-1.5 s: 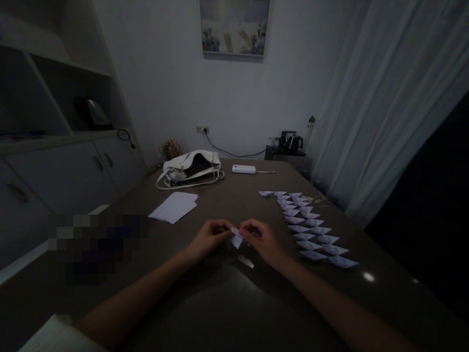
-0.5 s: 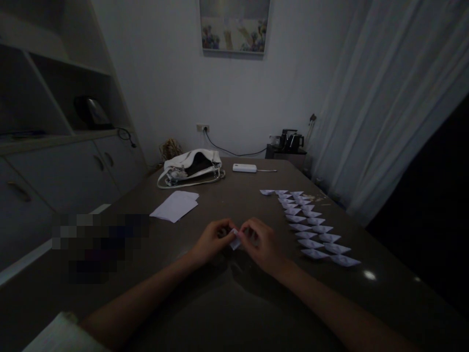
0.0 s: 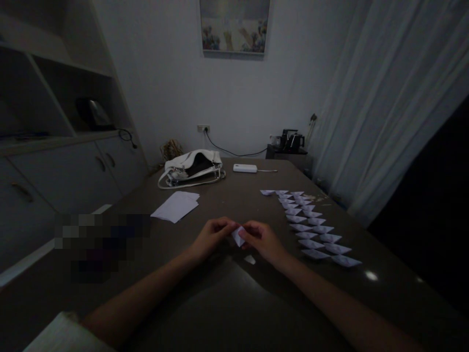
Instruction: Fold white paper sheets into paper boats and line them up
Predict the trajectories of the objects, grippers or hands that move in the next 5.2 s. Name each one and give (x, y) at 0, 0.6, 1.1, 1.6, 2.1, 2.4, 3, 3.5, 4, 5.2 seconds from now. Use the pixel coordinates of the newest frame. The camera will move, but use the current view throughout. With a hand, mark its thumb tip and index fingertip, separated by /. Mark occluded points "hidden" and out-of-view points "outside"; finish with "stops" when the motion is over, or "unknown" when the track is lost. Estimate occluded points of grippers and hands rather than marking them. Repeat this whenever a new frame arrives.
left hand: (238, 224)/(239, 232) (239, 227)/(236, 235) (239, 231)/(236, 238) (241, 231)/(235, 244) (239, 228)/(235, 242) (238, 226)/(236, 240) (241, 234)/(238, 248) (240, 232)/(234, 249) stops
right hand: (239, 231)/(238, 233) (237, 234)/(238, 233) (241, 229)/(246, 237) (240, 231)/(243, 247) (240, 232)/(245, 249) (240, 230)/(239, 249) (234, 244)/(239, 259) (242, 231)/(250, 245) (235, 240)/(238, 259) (238, 234)/(240, 258)

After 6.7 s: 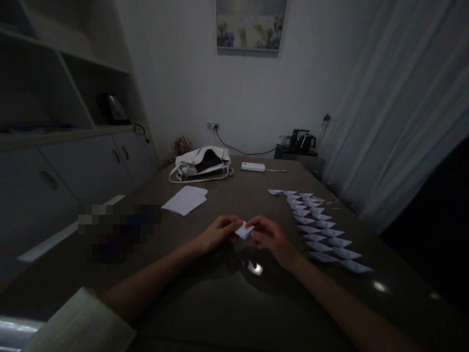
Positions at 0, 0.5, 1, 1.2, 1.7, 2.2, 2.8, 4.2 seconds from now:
left hand: (244, 221)/(243, 233) (243, 218)/(242, 224) (246, 228)/(245, 222) (245, 224)/(245, 223) (244, 221)/(241, 224) (245, 223)/(238, 224) (247, 226)/(249, 222) (245, 223)/(244, 221)
right hand: (251, 233)/(247, 228) (249, 231)/(247, 226) (253, 222)/(252, 224) (253, 222)/(253, 222) (253, 223)/(253, 226) (254, 223)/(255, 225) (251, 227)/(252, 230) (253, 221)/(251, 231)

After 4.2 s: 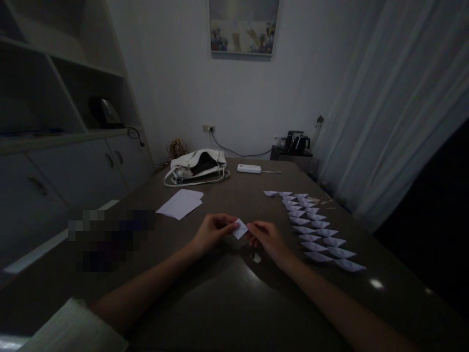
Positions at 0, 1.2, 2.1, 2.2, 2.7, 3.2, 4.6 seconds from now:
left hand: (240, 225)/(240, 224) (241, 224)/(240, 223) (240, 224)/(239, 223) (241, 225)/(240, 224) (242, 226)/(240, 225) (243, 229)/(242, 228) (238, 221)/(237, 234)

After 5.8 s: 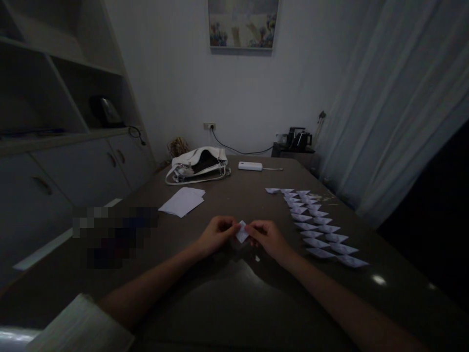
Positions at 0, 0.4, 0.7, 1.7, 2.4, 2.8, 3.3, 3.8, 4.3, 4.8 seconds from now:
left hand: (243, 225)/(236, 236) (243, 224)/(239, 237) (242, 224)/(244, 216) (244, 233)/(249, 219) (244, 229)/(249, 226) (244, 231)/(246, 230) (244, 230)/(246, 231) (243, 229)/(247, 229) (244, 231)/(246, 233) (245, 230)/(246, 233)
right hand: (244, 226)/(245, 237) (244, 227)/(245, 241) (245, 227)/(246, 241) (244, 228)/(242, 234) (249, 224)/(247, 222) stops

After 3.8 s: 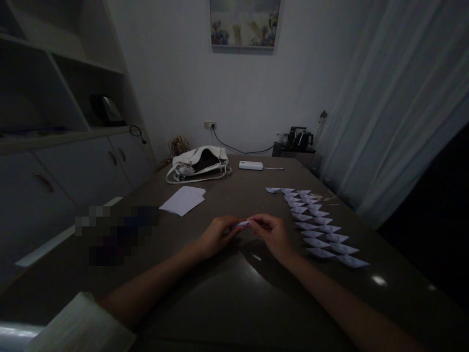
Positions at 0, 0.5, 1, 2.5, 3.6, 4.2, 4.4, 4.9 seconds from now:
small folded white paper: (244, 224) (244, 225) (243, 225) (245, 225) (246, 222) (245, 224) (243, 229) (240, 233)
left hand: (244, 228)/(248, 228) (245, 230)/(247, 232) (245, 229)/(247, 232) (245, 222)/(244, 235) (240, 219)/(235, 232) (240, 222)/(234, 233) (242, 224)/(237, 239) (243, 227)/(238, 243)
right hand: (250, 222)/(248, 222) (251, 222)/(248, 224) (249, 223)/(247, 225) (242, 231)/(241, 236) (246, 227)/(248, 233) (244, 227)/(247, 234) (242, 233)/(247, 240) (242, 238)/(245, 244)

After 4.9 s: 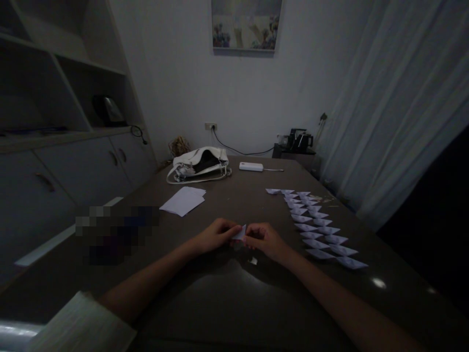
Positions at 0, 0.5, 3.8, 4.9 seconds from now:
small folded white paper: (240, 234) (237, 238) (216, 212) (215, 212)
left hand: (243, 228)/(238, 244) (244, 227)/(236, 244) (220, 202)/(223, 203) (222, 208)/(221, 205)

